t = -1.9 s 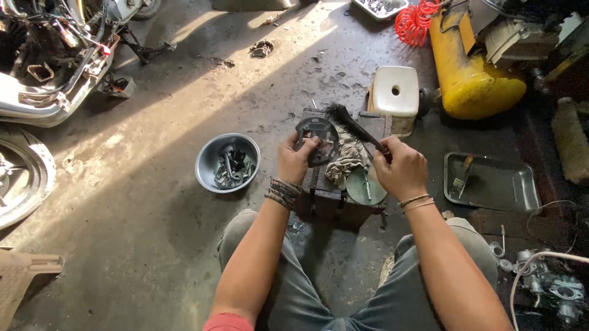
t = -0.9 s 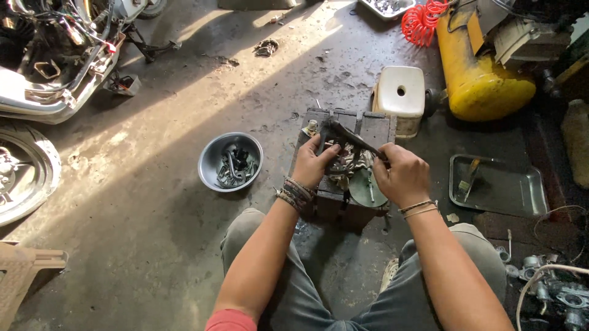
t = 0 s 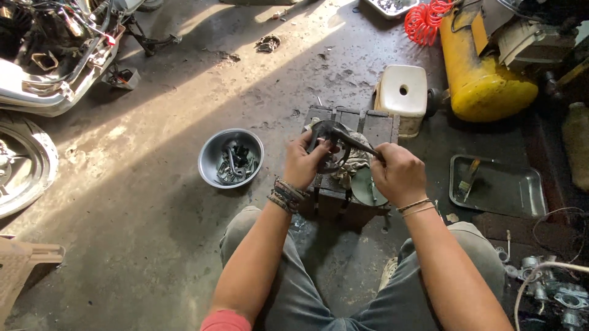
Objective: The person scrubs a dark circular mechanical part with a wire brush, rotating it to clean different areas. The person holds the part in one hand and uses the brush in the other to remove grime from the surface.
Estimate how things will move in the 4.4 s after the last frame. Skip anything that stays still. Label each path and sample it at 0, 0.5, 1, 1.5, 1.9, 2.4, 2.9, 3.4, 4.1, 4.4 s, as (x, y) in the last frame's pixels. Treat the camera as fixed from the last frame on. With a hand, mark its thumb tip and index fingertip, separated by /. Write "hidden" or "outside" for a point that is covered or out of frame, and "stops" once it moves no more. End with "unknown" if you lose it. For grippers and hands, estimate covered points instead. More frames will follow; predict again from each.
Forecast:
dark circular metal plate: (329, 147) (320, 144) (318, 152) (326, 161) (321, 153) (322, 151) (317, 147) (315, 149) (318, 146) (328, 153)
black wire brush: (350, 141) (396, 117) (373, 140) (348, 152) (374, 138) (382, 135) (375, 135) (368, 138) (388, 127) (361, 138)
left hand: (333, 141)/(329, 140) (314, 137)/(315, 137) (316, 145)/(316, 144) (329, 156)/(328, 150) (318, 147)/(317, 144) (318, 145)/(318, 143) (320, 143)/(318, 141) (319, 144)/(316, 143) (319, 140)/(317, 138) (329, 150)/(326, 144)
right hand: (375, 159)/(376, 156) (407, 148)/(403, 146) (401, 156)/(400, 154) (380, 163)/(377, 163) (393, 153)/(394, 155) (399, 153)/(401, 154) (394, 153)/(397, 153) (386, 153)/(390, 155) (395, 149)/(397, 155) (373, 158)/(376, 162)

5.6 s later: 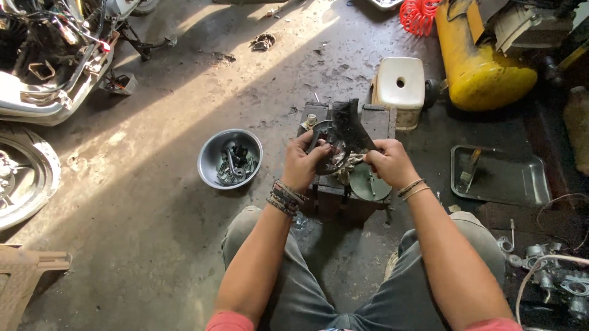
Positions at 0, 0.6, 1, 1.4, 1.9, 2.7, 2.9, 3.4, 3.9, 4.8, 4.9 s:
dark circular metal plate: (328, 147) (308, 141) (326, 147) (327, 146) (326, 145) (313, 138) (325, 145) (325, 147) (315, 141) (310, 140) (307, 141)
black wire brush: (357, 131) (371, 124) (359, 129) (358, 137) (354, 138) (370, 127) (352, 134) (357, 133) (361, 131) (370, 132) (365, 132)
left hand: (331, 145)/(326, 143) (304, 137)/(304, 133) (323, 143)/(321, 138) (327, 144)/(325, 138) (326, 143)/(325, 141) (315, 135)/(314, 133) (330, 145)/(327, 141) (327, 147)/(324, 144) (311, 138)/(311, 133) stops
right hand: (368, 156)/(371, 163) (383, 153)/(384, 162) (369, 157)/(371, 163) (366, 160)/(370, 168) (365, 160)/(368, 166) (381, 154)/(380, 159) (361, 162)/(360, 164) (362, 157)/(362, 162) (377, 145)/(382, 145) (392, 147)/(398, 149) (387, 148)/(393, 149)

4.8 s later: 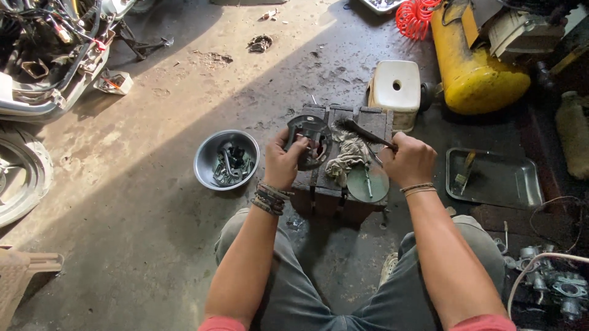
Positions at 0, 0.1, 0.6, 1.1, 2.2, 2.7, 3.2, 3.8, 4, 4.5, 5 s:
dark circular metal plate: (309, 142) (305, 143) (309, 143) (314, 149) (315, 140) (300, 136) (323, 145) (310, 141) (318, 149) (324, 151) (330, 151)
black wire brush: (368, 134) (363, 134) (358, 139) (362, 139) (375, 132) (368, 134) (356, 140) (364, 137) (354, 144) stops
left hand: (308, 137)/(307, 134) (307, 139)/(305, 135) (314, 141)/(313, 138) (318, 148)/(316, 144) (313, 136)/(312, 134) (294, 133)/(294, 127) (323, 142)/(321, 137) (316, 137)/(312, 133) (322, 146)/(321, 144) (325, 148)/(325, 143) (331, 150)/(330, 145)
right hand: (390, 149)/(396, 151) (385, 150)/(391, 152) (383, 151)/(387, 153) (382, 151)/(386, 154) (397, 150)/(403, 152) (391, 150)/(396, 152) (378, 149)/(384, 153) (385, 151)/(392, 152) (378, 154)/(386, 155) (375, 153)/(382, 158) (375, 153)/(382, 158)

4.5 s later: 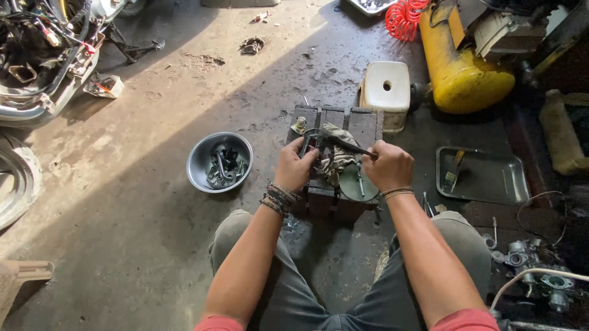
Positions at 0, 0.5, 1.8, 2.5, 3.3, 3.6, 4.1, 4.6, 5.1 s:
dark circular metal plate: (318, 152) (323, 151) (310, 140) (312, 144) (329, 152) (324, 148) (329, 153) (321, 149) (302, 139)
black wire brush: (347, 145) (346, 144) (364, 135) (366, 134) (351, 144) (356, 139) (351, 143) (348, 144) (365, 130)
left hand: (318, 148)/(318, 144) (324, 150)/(323, 145) (306, 139)/(305, 132) (303, 143)/(304, 134) (329, 155)/(329, 147) (322, 146)/(320, 139) (330, 151)/(330, 142) (320, 148)/(320, 145) (293, 138)/(293, 130)
right hand: (368, 153)/(375, 157) (368, 153)/(375, 157) (379, 149)/(389, 150) (379, 148)/(387, 152) (373, 147)/(378, 152) (373, 148)/(380, 151) (370, 151)/(377, 156) (367, 151)/(373, 154) (379, 147)/(385, 149)

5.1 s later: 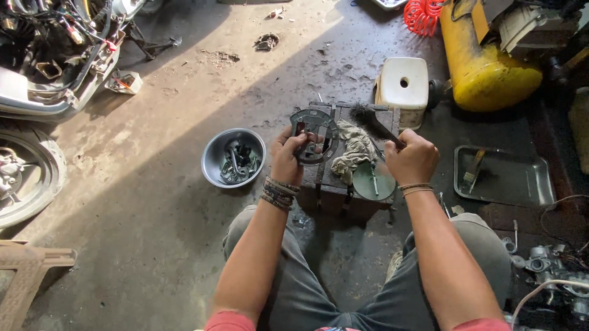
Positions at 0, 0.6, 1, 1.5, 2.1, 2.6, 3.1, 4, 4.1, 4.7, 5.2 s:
dark circular metal plate: (314, 136) (311, 144) (313, 148) (320, 157) (356, 151) (328, 141) (309, 134) (326, 141) (303, 131) (309, 131) (309, 131)
black wire brush: (378, 128) (371, 136) (370, 143) (375, 128) (423, 117) (382, 122) (354, 133) (348, 147) (356, 144) (360, 139) (356, 136)
left hand: (305, 135)/(305, 127) (305, 140)/(307, 134) (305, 141)/(309, 139) (320, 144)/(321, 144) (341, 135)/(350, 139) (306, 130)/(315, 138) (292, 128)/(307, 136) (302, 133)/(309, 132) (279, 130)/(287, 127) (280, 127)/(288, 124) (282, 126)/(295, 125)
right hand: (392, 146)/(398, 148) (398, 145)/(403, 151) (400, 146)/(404, 153) (382, 149)/(391, 157) (378, 137)/(386, 147) (377, 144)/(383, 152) (366, 151)/(373, 155) (363, 162)/(372, 161) (375, 159)/(381, 161) (377, 154)/(382, 159) (369, 154)/(376, 157)

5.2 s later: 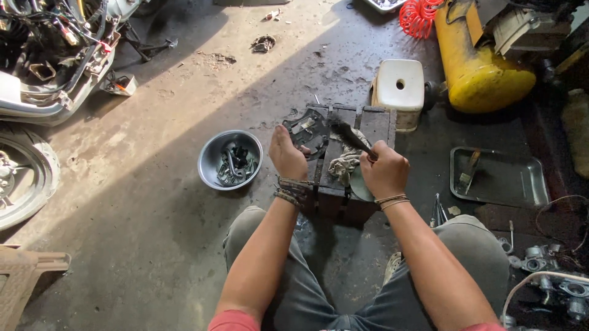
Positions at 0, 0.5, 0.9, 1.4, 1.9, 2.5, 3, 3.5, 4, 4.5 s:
dark circular metal plate: (306, 132) (300, 132) (298, 133) (286, 133) (288, 133) (297, 135) (295, 135) (308, 134) (311, 133) (299, 131)
black wire brush: (352, 138) (348, 139) (354, 144) (345, 145) (347, 146) (354, 143) (349, 147) (353, 146) (348, 150) (353, 142)
left hand: (279, 128)/(292, 127) (271, 126)/(275, 125) (266, 129)/(272, 123) (256, 130)/(262, 125) (256, 129)/(264, 124) (270, 126)/(279, 122) (271, 129)/(277, 125) (282, 130)/(295, 131) (285, 131)/(302, 135) (262, 124)/(279, 130)

